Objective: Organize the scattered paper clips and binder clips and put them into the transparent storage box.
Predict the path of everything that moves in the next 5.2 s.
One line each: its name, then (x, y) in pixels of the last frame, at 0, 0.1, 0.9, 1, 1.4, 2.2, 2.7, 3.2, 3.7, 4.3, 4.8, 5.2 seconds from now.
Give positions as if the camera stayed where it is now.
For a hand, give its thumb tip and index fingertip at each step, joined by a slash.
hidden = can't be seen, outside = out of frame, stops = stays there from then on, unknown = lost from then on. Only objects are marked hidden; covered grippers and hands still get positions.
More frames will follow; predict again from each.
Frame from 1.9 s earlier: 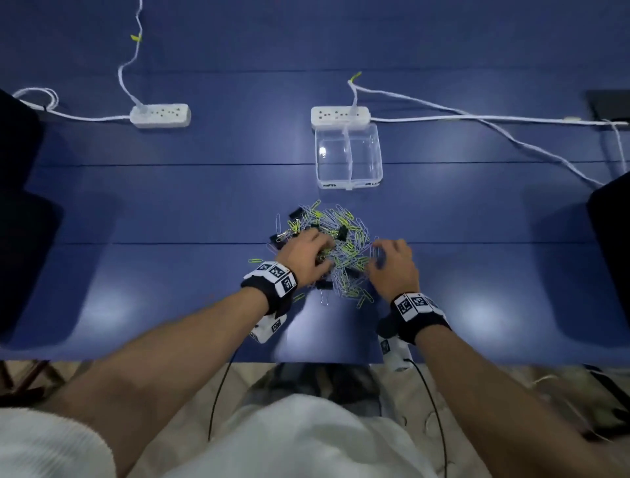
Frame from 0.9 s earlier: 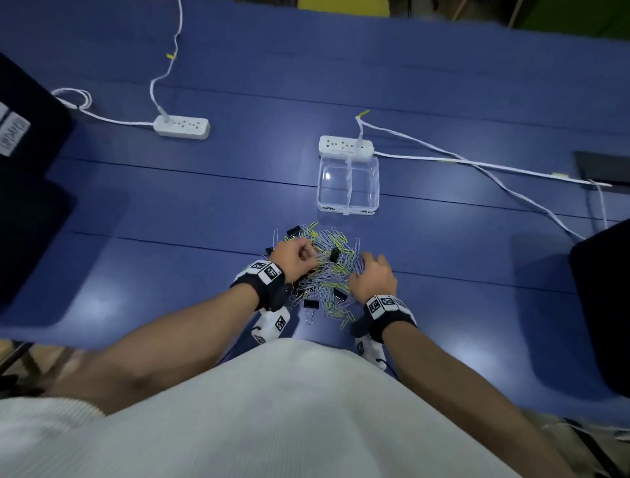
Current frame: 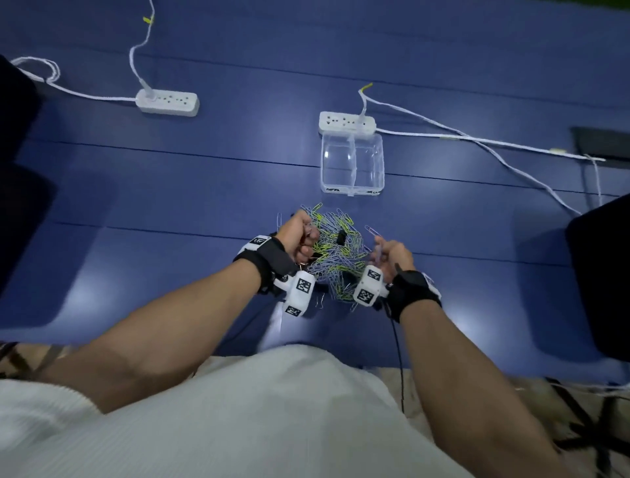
bunch of yellow and silver paper clips: hidden hidden hidden hidden hidden hidden hidden hidden hidden hidden (319, 237) (303, 229)
bunch of silver paper clips: hidden hidden hidden hidden hidden hidden hidden hidden hidden hidden (367, 255) (357, 247)
left hand: (310, 224)/(307, 231) (315, 227)/(308, 235) (338, 250)/(330, 229) (334, 248)/(329, 231) (332, 228)/(331, 229) (307, 216)/(302, 228) (311, 221)/(306, 234) (292, 248)/(303, 246) (326, 273)/(318, 263) (334, 262)/(326, 259) (321, 227)/(325, 228) (313, 202)/(305, 218)
right hand: (380, 251)/(372, 242) (381, 251)/(377, 250) (350, 254)/(359, 246) (347, 255)/(357, 244) (349, 249)/(358, 244) (352, 254)/(349, 245) (360, 234)/(362, 257) (329, 268)/(335, 251) (335, 263)/(337, 261) (367, 250)/(365, 259) (360, 242)/(359, 252) (359, 246)/(350, 233)

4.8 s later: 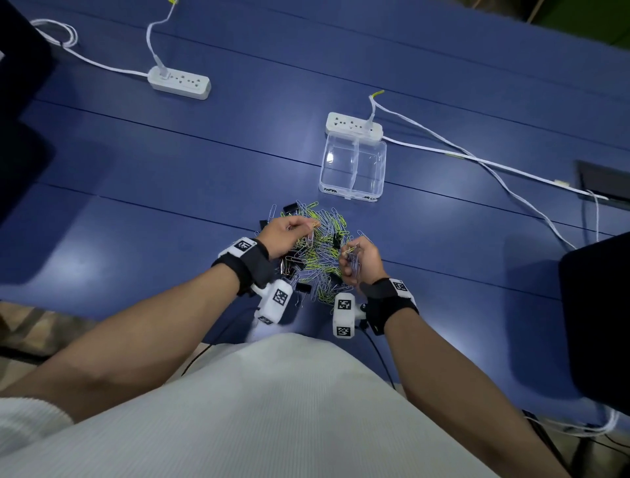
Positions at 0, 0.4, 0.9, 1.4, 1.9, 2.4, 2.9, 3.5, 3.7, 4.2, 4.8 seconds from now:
bunch of yellow and silver paper clips: (309, 235) (294, 225) (304, 184) (337, 168) (338, 173) stops
bunch of silver paper clips: (353, 259) (344, 249) (354, 211) (376, 194) (360, 175) hidden hidden hidden hidden hidden hidden
left hand: (311, 224)/(316, 226) (306, 198)/(296, 212) (313, 154)/(308, 169) (350, 141)/(351, 154) (317, 128)/(327, 148) (312, 204)/(310, 207) (319, 258)/(326, 246) (321, 263)/(328, 258) (316, 259)/(325, 259) (308, 227)/(316, 238) (282, 204)/(273, 224)
right hand: (349, 245)/(346, 254) (347, 249)/(340, 234) (353, 204)/(355, 195) (395, 163)/(370, 180) (367, 148)/(359, 159) (362, 164)/(352, 167) (340, 276)/(344, 262) (340, 289)/(352, 269) (344, 284)/(349, 275) (348, 278)/(349, 280) (356, 259)/(355, 266)

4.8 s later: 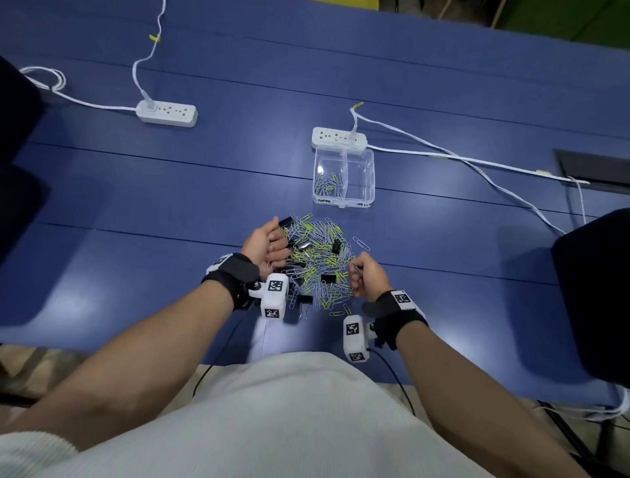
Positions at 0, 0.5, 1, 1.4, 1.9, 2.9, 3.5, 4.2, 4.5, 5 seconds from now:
bunch of silver paper clips: hidden hidden hidden hidden hidden (338, 250) (338, 255) (340, 264) (341, 268) hidden
left hand: (277, 219)/(270, 239) (255, 227)/(255, 242) (240, 261)/(234, 256) (240, 265)/(236, 266) (246, 242)/(251, 247) (291, 235)/(281, 236) (282, 234)/(274, 235) (279, 235)/(280, 233) (273, 240)/(279, 238) (263, 226)/(260, 242)
right hand: (355, 265)/(354, 272) (327, 238)/(329, 250) (324, 242)/(326, 225) (325, 248)/(329, 247) (322, 249)/(319, 249) (331, 233)/(333, 249) (337, 245)/(330, 247) (325, 243)/(329, 263) (328, 236)/(330, 254) (307, 260)/(329, 273)

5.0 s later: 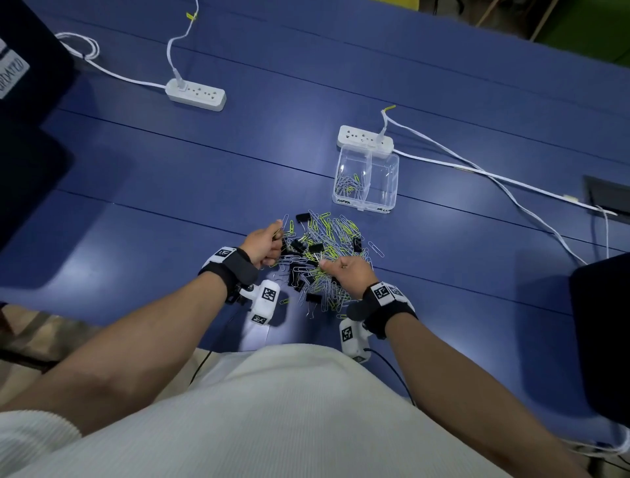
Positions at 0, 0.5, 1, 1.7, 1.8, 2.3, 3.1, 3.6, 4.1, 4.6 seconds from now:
black binder clip: (337, 279) (337, 279) (337, 279) (337, 279) (337, 279) (341, 264) (364, 270) stops
left hand: (281, 220)/(276, 235) (273, 233)/(269, 249) (286, 261)/(282, 255) (284, 263)/(283, 263) (285, 256)/(279, 262) (309, 241)/(302, 257) (324, 275)/(315, 265) (317, 252)/(308, 259) (306, 244)/(300, 256) (312, 226)/(308, 236)
right hand: (321, 259)/(342, 275) (337, 265)/(352, 293) (319, 291)/(338, 291) (336, 289)/(338, 293) (336, 290)/(341, 294) (346, 279)/(347, 274) (380, 273)/(371, 277) (393, 258)/(383, 274) (351, 261)/(359, 262) (361, 261)/(358, 265)

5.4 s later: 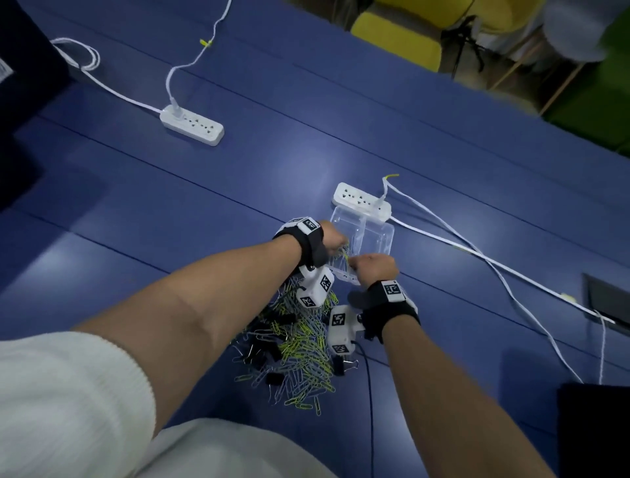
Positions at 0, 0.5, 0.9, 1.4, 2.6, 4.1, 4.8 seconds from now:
bunch of silver paper clips: (350, 287) (355, 254) (353, 255) (340, 241) stops
bunch of yellow and silver paper clips: (341, 251) (340, 243) stops
left hand: (344, 245)/(336, 253) (351, 203)/(344, 221) (318, 240)/(328, 236) (301, 271)/(312, 268) (294, 337)/(295, 333) (277, 322)/(278, 329) (290, 347)/(288, 340)
right hand: (355, 257)/(356, 260) (359, 241)/(350, 258) (374, 221)/(355, 236) (358, 274)/(351, 278) (317, 372)/(314, 349) (322, 339)/(307, 339) (335, 370)/(322, 376)

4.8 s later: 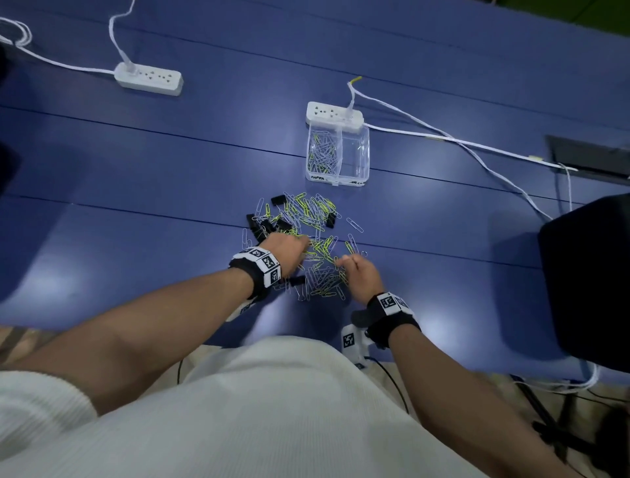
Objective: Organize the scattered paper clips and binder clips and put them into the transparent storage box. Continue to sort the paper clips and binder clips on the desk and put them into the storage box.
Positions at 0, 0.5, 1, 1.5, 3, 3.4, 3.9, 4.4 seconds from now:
bunch of silver paper clips: hidden hidden hidden (350, 247) (350, 203) (344, 166) (322, 149) hidden
bunch of yellow and silver paper clips: hidden hidden hidden (285, 224) (281, 206) (285, 187) (289, 165) (326, 154)
left hand: (304, 250)/(300, 246) (307, 234)/(293, 246) (292, 221)/(287, 241) (291, 217)/(284, 223) (297, 176)/(285, 193) (283, 158)/(287, 163) (297, 155)/(303, 158) (339, 106)/(327, 125)
right hand: (347, 258)/(338, 268) (331, 288)/(328, 265) (332, 264)/(338, 270) (347, 234)/(353, 250) (347, 183)/(338, 189) (349, 139)/(342, 151) (346, 139)/(340, 141) (347, 177)/(343, 175)

